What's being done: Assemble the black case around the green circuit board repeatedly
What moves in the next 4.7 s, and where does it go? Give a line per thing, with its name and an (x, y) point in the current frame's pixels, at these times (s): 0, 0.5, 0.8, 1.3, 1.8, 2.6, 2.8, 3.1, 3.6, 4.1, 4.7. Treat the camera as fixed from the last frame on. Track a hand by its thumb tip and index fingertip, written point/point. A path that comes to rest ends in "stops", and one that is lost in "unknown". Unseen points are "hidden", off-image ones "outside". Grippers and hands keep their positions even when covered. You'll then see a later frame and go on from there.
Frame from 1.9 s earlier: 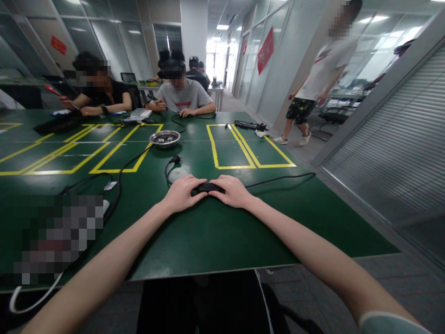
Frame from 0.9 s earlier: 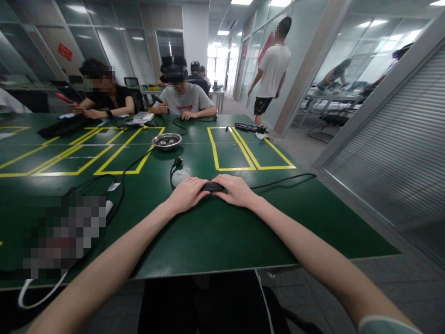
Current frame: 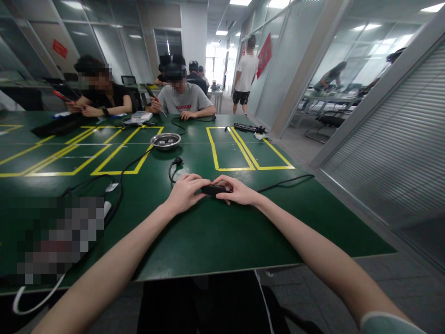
green circuit board with black power cord: (212, 190) (268, 152) (273, 156) (267, 164) (278, 163) (283, 166) (283, 165) (284, 166) (284, 164) (245, 177) (221, 191)
black case top half: (212, 188) (268, 149) (272, 154) (268, 162) (278, 162) (284, 162) (283, 162) (282, 163) (281, 163) (246, 178) (207, 187)
black case bottom half: (212, 193) (267, 153) (271, 158) (266, 165) (277, 165) (277, 168) (276, 167) (276, 167) (274, 167) (239, 184) (215, 212)
left hand: (206, 191)/(211, 183) (202, 192)/(207, 182) (202, 192)/(207, 185) (205, 197)/(209, 188) (205, 198)/(209, 185) (205, 198)/(210, 182) (204, 198)/(210, 183) (205, 198)/(210, 185) (205, 198)/(210, 187) (205, 198)/(210, 187) (208, 206)/(211, 185)
right hand: (215, 197)/(212, 187) (262, 154)/(265, 150) (267, 158)/(272, 155) (263, 164)/(268, 158) (273, 167)/(278, 160) (288, 159)/(285, 161) (279, 161)/(280, 164) (275, 165)/(278, 163) (278, 166)/(281, 162) (242, 183)/(241, 175) (219, 198)/(216, 186)

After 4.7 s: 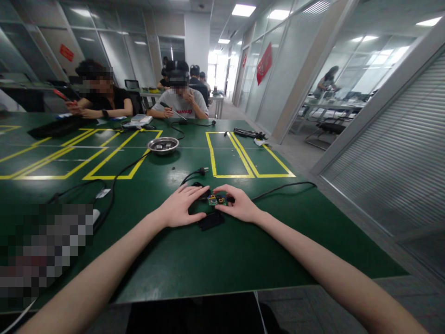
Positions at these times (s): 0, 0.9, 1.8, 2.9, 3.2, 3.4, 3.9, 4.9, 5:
green circuit board with black power cord: (218, 199) (224, 191) (202, 198) (201, 197) (201, 195) (203, 197) (200, 203) stops
black case top half: (203, 194) (197, 186) (196, 190) (198, 184) stops
black case bottom half: (211, 221) (207, 215) (201, 208) stops
left hand: (204, 215)/(208, 192) (202, 210)/(202, 190) (199, 201)/(204, 191) (187, 194)/(184, 197) (186, 193)/(180, 199) (188, 194)/(182, 201) (185, 199)/(177, 204) (188, 199)/(186, 203) (188, 199)/(186, 203)
right hand: (216, 207)/(212, 194) (231, 192)/(229, 192) (207, 197)/(211, 197) (207, 193)/(215, 195) (208, 191)/(217, 195) (214, 185)/(224, 195) (213, 191)/(221, 201) (214, 194)/(217, 199) (214, 195)/(216, 198)

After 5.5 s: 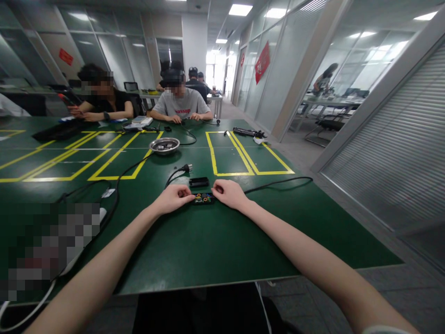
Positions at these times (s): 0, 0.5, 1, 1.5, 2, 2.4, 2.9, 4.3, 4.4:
black case top half: (199, 183) (201, 185) (201, 190) (202, 193) (203, 194) (201, 193) (205, 192) (202, 192) (199, 193)
left hand: (196, 197)/(190, 201) (200, 207)/(199, 183) (200, 206)/(199, 190) (200, 206)/(199, 192) (200, 198)/(199, 193) (201, 200)/(202, 193) (203, 197)/(197, 192) (203, 198)/(197, 195) (203, 197)/(198, 197)
right hand: (213, 189)/(214, 192) (212, 189)/(208, 188) (212, 192)/(208, 189) (214, 196)/(210, 191) (208, 202)/(204, 193) (206, 200)/(203, 193) (206, 201)/(200, 185) (205, 202)/(199, 191) (205, 206)/(196, 193)

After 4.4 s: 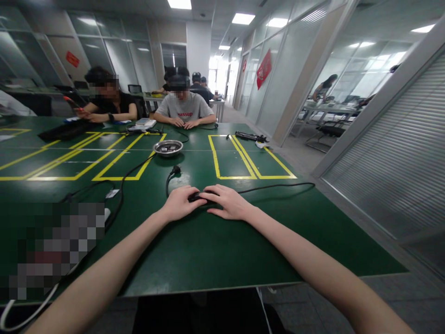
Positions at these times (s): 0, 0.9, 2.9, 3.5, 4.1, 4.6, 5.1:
green circuit board with black power cord: (203, 198) (277, 169) (272, 173) (205, 213) (216, 198) (203, 205) (203, 203)
black case top half: (202, 196) (277, 168) (273, 172) (204, 211) (202, 192) stops
black case bottom half: (204, 201) (277, 171) (268, 174) (202, 227) (205, 220) (204, 217) (204, 217)
left hand: (206, 200)/(200, 199) (202, 205)/(206, 191) (204, 209)/(208, 199) (208, 220)/(198, 210) (204, 217)/(204, 195) (204, 217)/(204, 195) (205, 209)/(201, 201)
right hand: (207, 208)/(199, 196) (274, 171)/(280, 165) (266, 174)/(269, 171) (202, 223)/(196, 215) (228, 199)/(221, 191) (220, 207)/(225, 208) (218, 206)/(222, 207)

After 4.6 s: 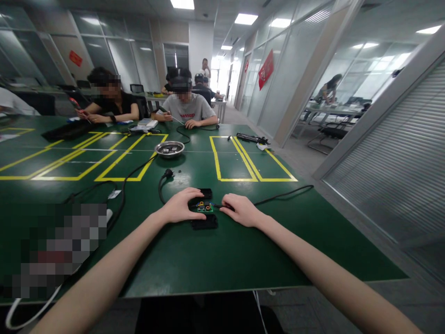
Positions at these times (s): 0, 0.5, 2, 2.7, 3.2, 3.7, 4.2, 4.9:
left hand: (205, 220)/(205, 198) (206, 212)/(202, 203) (189, 206)/(187, 209) (187, 199)/(172, 211) (191, 205)/(171, 211) (189, 213)/(171, 216) (193, 214)/(192, 218) (190, 209)/(194, 211)
right hand: (221, 210)/(226, 211) (219, 208)/(224, 209) (219, 205)/(222, 206) (226, 200)/(241, 212) (226, 207)/(243, 213) (224, 212)/(243, 216) (221, 218)/(219, 220) (217, 212)/(214, 214)

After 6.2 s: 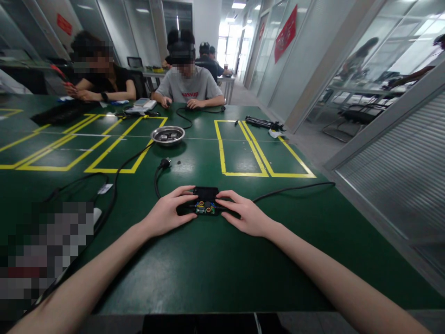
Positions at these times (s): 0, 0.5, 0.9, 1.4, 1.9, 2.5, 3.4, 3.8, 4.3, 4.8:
green circuit board with black power cord: (205, 208) (205, 208) (205, 208) (206, 208) (206, 208) (207, 209) (204, 213) (209, 213) (207, 214) (226, 197)
black case top half: (206, 193) (206, 194) (206, 201) (205, 203) (206, 205) (207, 206) (203, 208) (209, 210) (208, 211) (226, 194)
black case bottom half: (206, 212) (206, 212) (206, 212) (207, 213) (207, 213) (206, 214) (204, 220) (208, 219) (207, 220) (224, 202)
left hand: (194, 215)/(200, 199) (194, 215)/(200, 200) (194, 213)/(201, 190) (196, 214)/(200, 206) (197, 214)/(202, 203) (198, 213)/(201, 208) (206, 213)/(208, 207) (209, 220)/(203, 211) (209, 222)/(208, 209) (203, 211)/(208, 192)
right hand: (223, 214)/(211, 205) (224, 215)/(211, 203) (227, 212)/(217, 207) (221, 215)/(209, 204) (219, 214)/(212, 202) (216, 219)/(212, 206) (219, 221)/(208, 219) (216, 222)/(210, 206) (215, 219)/(210, 208) (225, 203)/(216, 186)

